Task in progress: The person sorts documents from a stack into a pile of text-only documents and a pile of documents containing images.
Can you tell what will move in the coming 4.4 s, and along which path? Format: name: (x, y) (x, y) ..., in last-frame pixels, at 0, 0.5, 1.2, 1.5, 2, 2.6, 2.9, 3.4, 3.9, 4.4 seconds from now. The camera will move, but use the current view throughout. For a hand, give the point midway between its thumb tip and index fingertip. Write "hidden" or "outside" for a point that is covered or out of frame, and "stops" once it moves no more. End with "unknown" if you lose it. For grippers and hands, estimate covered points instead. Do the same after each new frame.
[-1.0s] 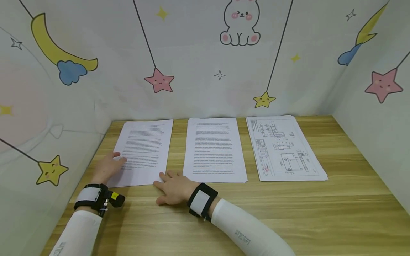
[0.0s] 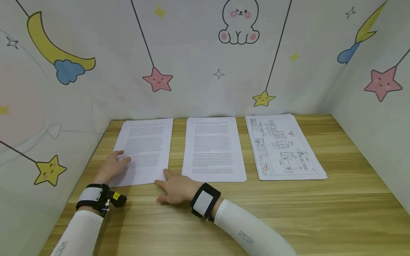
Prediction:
white printed text document: (142, 151) (144, 151) (148, 149) (148, 148) (150, 146) (148, 141) (153, 137) (172, 132) (194, 133) (207, 129)
left hand: (125, 154) (122, 150) (119, 147) (126, 150) (140, 153) (137, 148) (141, 146) (160, 142) (182, 143) (185, 137)
right hand: (153, 190) (152, 190) (153, 191) (154, 191) (154, 191) (160, 172) (176, 150) (195, 137) (205, 134) (220, 130)

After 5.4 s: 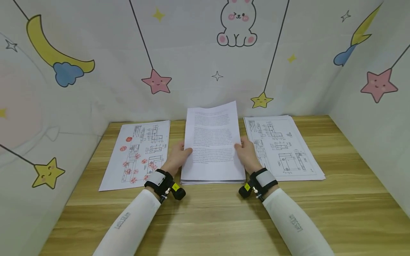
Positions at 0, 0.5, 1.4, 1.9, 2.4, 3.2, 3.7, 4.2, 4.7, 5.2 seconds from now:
left hand: (189, 144) (188, 149) (186, 152) (183, 155) (170, 147) (138, 151) (127, 155) (123, 160) (123, 160) (120, 156)
right hand: (232, 141) (231, 143) (232, 152) (232, 153) (228, 145) (212, 144) (194, 150) (171, 170) (155, 191) (156, 191)

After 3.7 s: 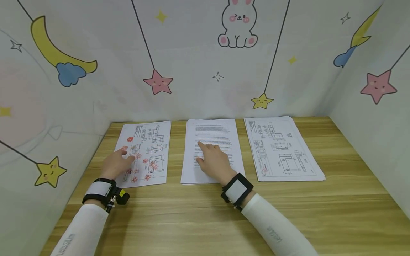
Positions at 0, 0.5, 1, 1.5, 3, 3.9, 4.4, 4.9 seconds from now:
technical drawing with red stamps: (140, 153) (140, 153) (140, 153) (141, 153) (147, 138) (160, 143) (159, 144) (150, 149)
left hand: (129, 155) (124, 159) (125, 159) (121, 156) (120, 147) (118, 144) unknown
right hand: (195, 150) (171, 170) (156, 190) (157, 191) (174, 149) (177, 155) (177, 155) (171, 154)

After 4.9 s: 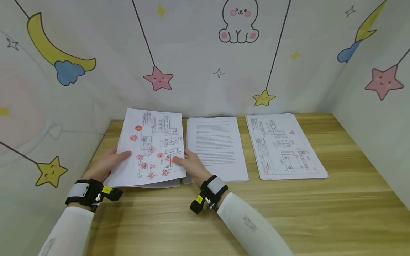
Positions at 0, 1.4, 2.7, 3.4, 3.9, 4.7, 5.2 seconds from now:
technical drawing with red stamps: (151, 148) (173, 129) (215, 142) (240, 143) (261, 141) (280, 142) (279, 145)
left hand: (128, 148) (149, 134) (195, 145) (217, 153) (235, 159) (253, 165) (253, 169)
right hand: (172, 153) (205, 130) (233, 139) (254, 138) (277, 135) (295, 136) (297, 138)

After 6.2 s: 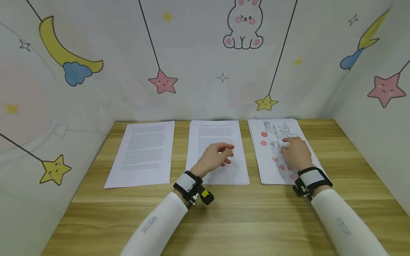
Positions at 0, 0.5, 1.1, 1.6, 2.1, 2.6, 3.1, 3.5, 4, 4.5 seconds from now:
left hand: (229, 149) (213, 145) (191, 143) (166, 147) (147, 153) (134, 158) (129, 162) (127, 160) (123, 155) (119, 154)
right hand: (278, 144) (255, 140) (234, 145) (212, 150) (189, 159) (171, 174) (155, 188) (156, 189) unknown

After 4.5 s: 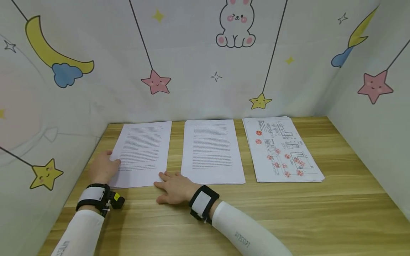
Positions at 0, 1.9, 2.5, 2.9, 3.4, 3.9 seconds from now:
white printed text document: (140, 154) (149, 139) (155, 141) (153, 142) (145, 144) (141, 129)
left hand: (112, 157) (121, 151) (107, 142) unknown

